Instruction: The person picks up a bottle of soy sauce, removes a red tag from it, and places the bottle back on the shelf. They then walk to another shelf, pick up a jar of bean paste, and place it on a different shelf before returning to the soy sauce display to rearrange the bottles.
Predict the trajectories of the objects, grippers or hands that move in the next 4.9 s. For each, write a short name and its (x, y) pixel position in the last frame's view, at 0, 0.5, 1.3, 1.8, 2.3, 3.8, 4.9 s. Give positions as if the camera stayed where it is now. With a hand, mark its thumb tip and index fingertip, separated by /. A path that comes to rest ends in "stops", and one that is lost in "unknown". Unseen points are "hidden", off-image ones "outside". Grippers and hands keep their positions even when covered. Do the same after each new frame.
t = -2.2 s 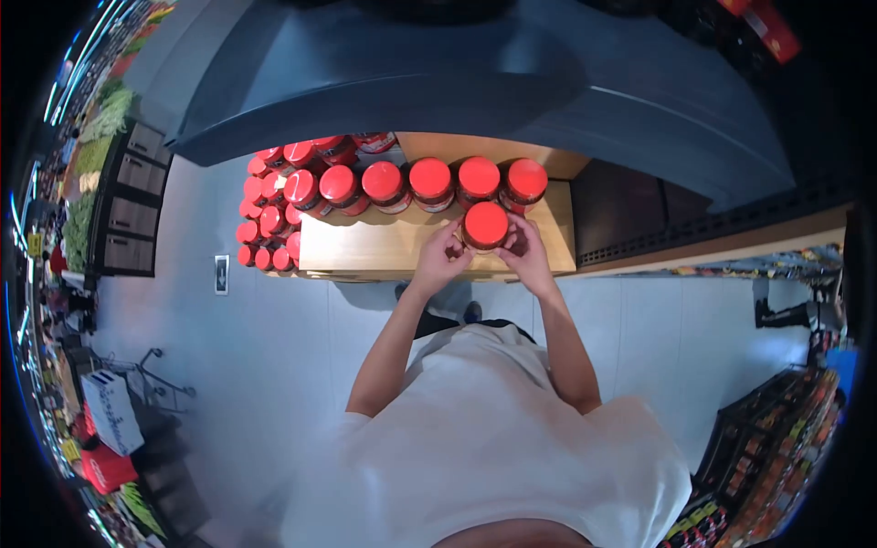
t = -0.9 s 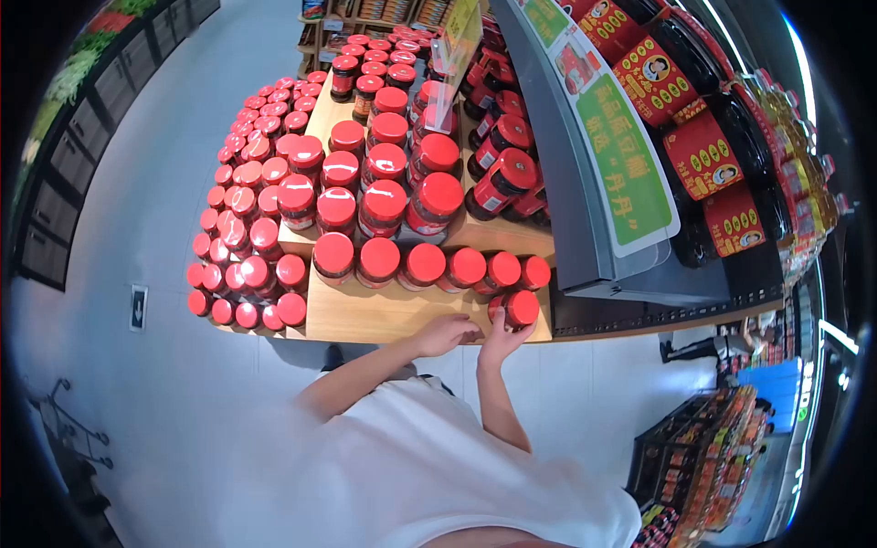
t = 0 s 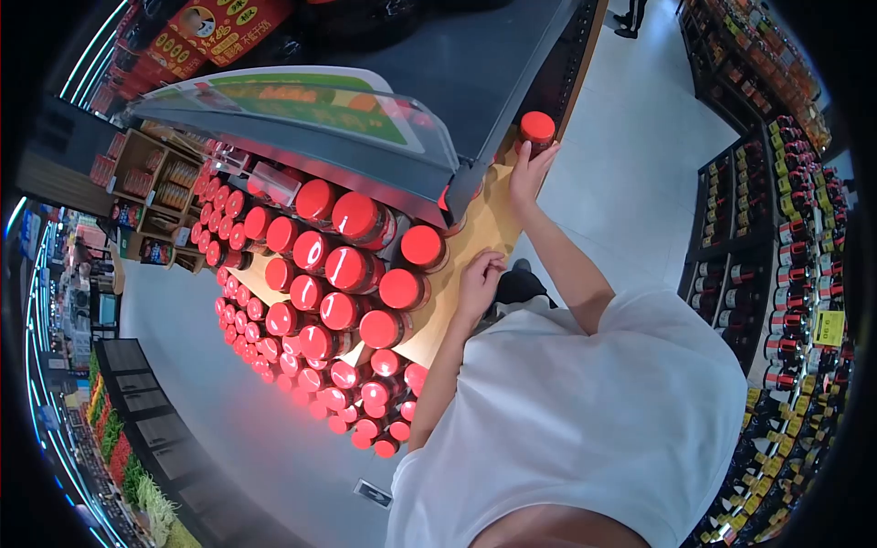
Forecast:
red-lidded bean paste jar: (384, 329) (384, 329) (384, 329) (384, 329) (394, 334) (407, 340) (394, 336)
left hand: (493, 266)/(500, 259) (493, 267)/(499, 262) (470, 284)/(473, 279) (407, 327)/(362, 345) (415, 325)/(371, 336) (377, 366)/(380, 338) (377, 361)/(373, 338)

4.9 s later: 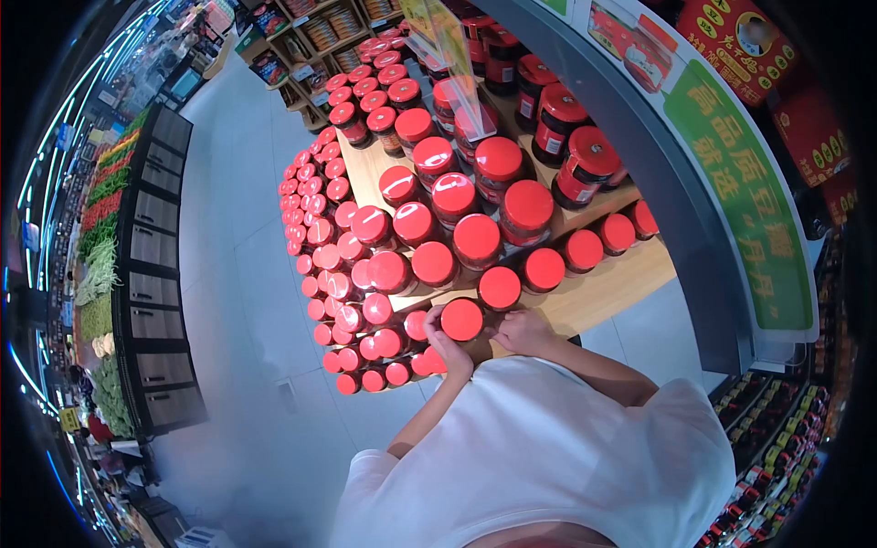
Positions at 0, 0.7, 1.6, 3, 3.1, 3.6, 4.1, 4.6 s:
left hand: (436, 334)/(440, 307) (429, 332)/(437, 308) (483, 322)/(434, 307) (585, 381)/(578, 363) (609, 384)/(608, 365) (680, 406)/(680, 392) (719, 357)/(713, 357) (752, 422)/(749, 420)
right hand: (490, 338)/(503, 332) (483, 345)/(497, 337) (491, 334)/(502, 335) (637, 422)/(634, 422) (646, 439)/(641, 438) (640, 463)/(634, 462) (682, 451)/(662, 462) (682, 469)/(665, 473)

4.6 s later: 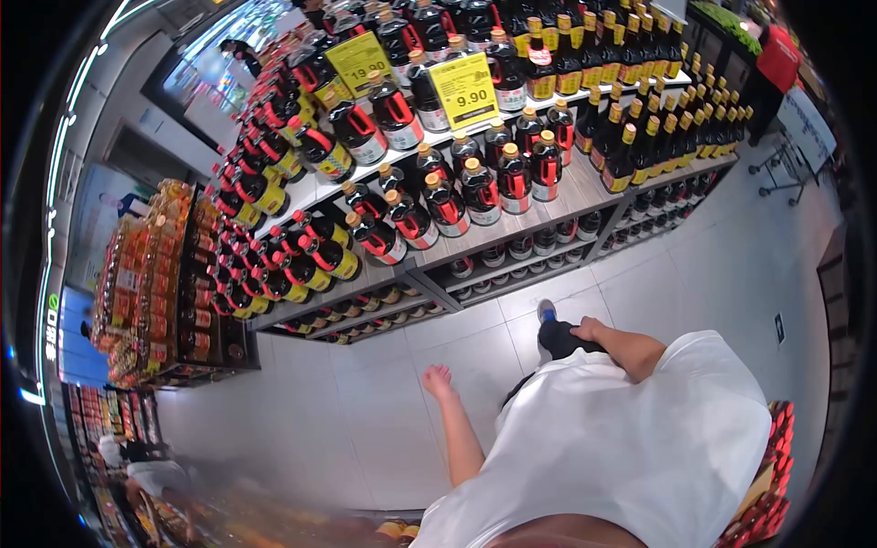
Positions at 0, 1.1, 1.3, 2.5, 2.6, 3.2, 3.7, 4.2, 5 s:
soy sauce bottle with gold cap and red handle: (514, 179) (511, 180) (511, 184) (516, 191) stops
left hand: (431, 365)/(432, 365) (527, 173)/(526, 172) (528, 176)/(531, 179) (533, 188)/(538, 184) (533, 192)/(538, 187) (528, 188)/(535, 179) (529, 194)/(535, 186) stops
right hand: (569, 332)/(584, 325) (541, 172)/(542, 176) (543, 170)/(543, 173) (546, 172)/(548, 174) (544, 171)/(545, 172) (541, 168)/(537, 163) stops

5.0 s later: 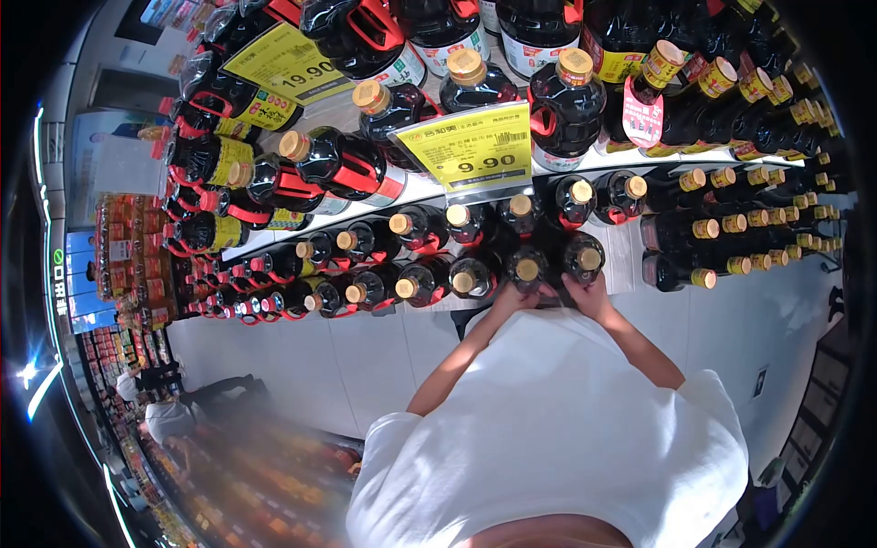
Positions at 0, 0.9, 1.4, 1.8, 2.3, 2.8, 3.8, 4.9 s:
left hand: (536, 297)/(548, 295) (538, 297)/(550, 295) (539, 298)/(549, 297) (540, 298)/(549, 297) (538, 299)/(548, 297) (538, 297)/(548, 296) (537, 297)/(547, 296) (546, 281)/(541, 288)
right hand: (565, 277)/(565, 270) (566, 279)/(564, 273) (564, 280)/(566, 272) (565, 279)/(566, 269) (565, 278)/(565, 271) (565, 277)/(563, 270) (564, 278)/(564, 274) (564, 282)/(567, 293)

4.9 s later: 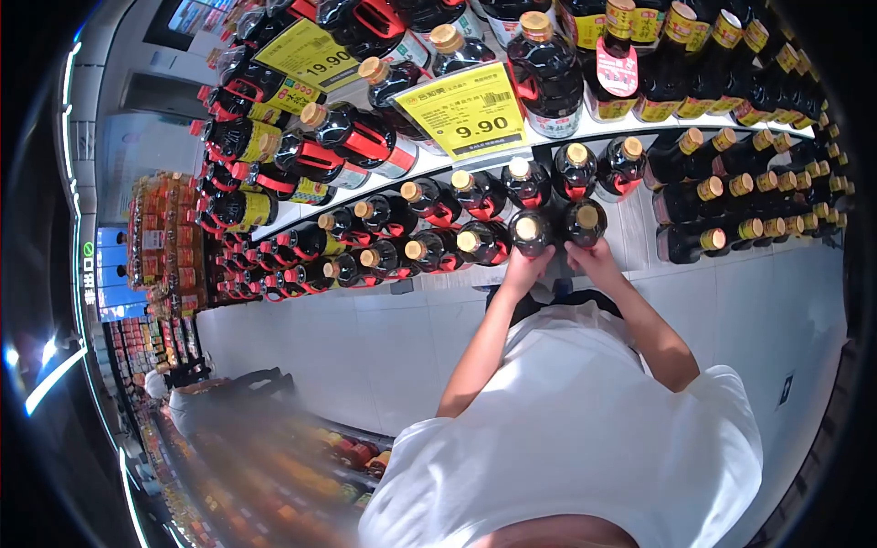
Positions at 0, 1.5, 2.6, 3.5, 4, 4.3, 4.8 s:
left hand: (552, 247)/(547, 254) (554, 249)/(550, 232) stops
right hand: (567, 245)/(572, 257) (567, 246)/(569, 252) (568, 250)/(567, 245) stops

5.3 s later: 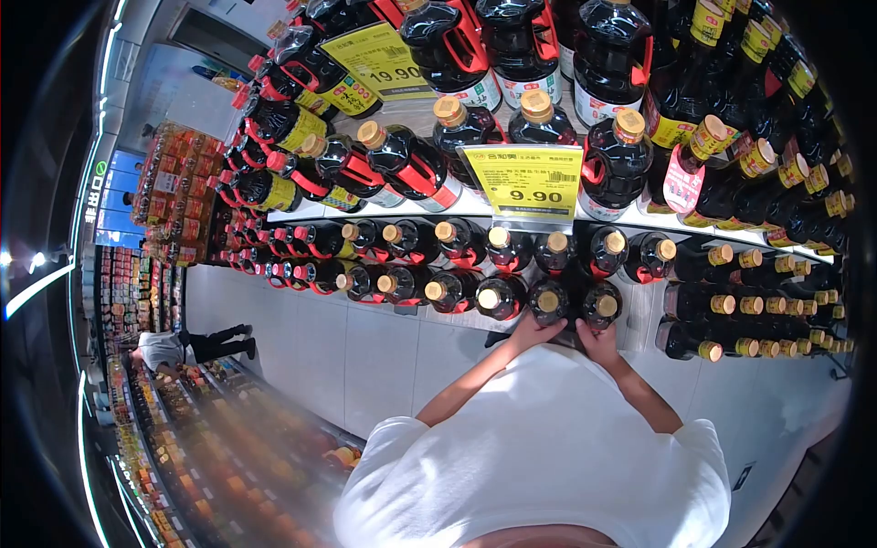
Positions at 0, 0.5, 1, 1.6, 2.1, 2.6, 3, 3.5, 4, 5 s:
soy sauce bottle with gold cap and red handle: (548, 301) (548, 302) (546, 302) (547, 306) (547, 302) (549, 304) (551, 302) (552, 305) (550, 324) (559, 308)
soy sauce bottle with gold cap and red handle: (600, 304) (601, 304) (598, 304) (598, 305) (598, 309) (599, 311) (603, 309) (599, 316) (599, 335) (608, 307)
left hand: (564, 323)/(565, 305) (564, 321)/(563, 307) (563, 318)/(564, 311) (560, 319)/(559, 312) (563, 317)/(563, 318) (567, 317)/(568, 311) (570, 314)/(569, 313) (571, 317)/(569, 315) (570, 332)/(569, 330) (576, 315)/(573, 321)
right hand: (578, 324)/(580, 317) (580, 320)/(582, 315) (579, 316)/(580, 315) (578, 315)/(583, 311) (582, 316)/(582, 323) (582, 315)/(583, 322) (583, 310)/(584, 317) (582, 317)/(580, 326) (580, 340)/(580, 337) (588, 315)/(587, 315)

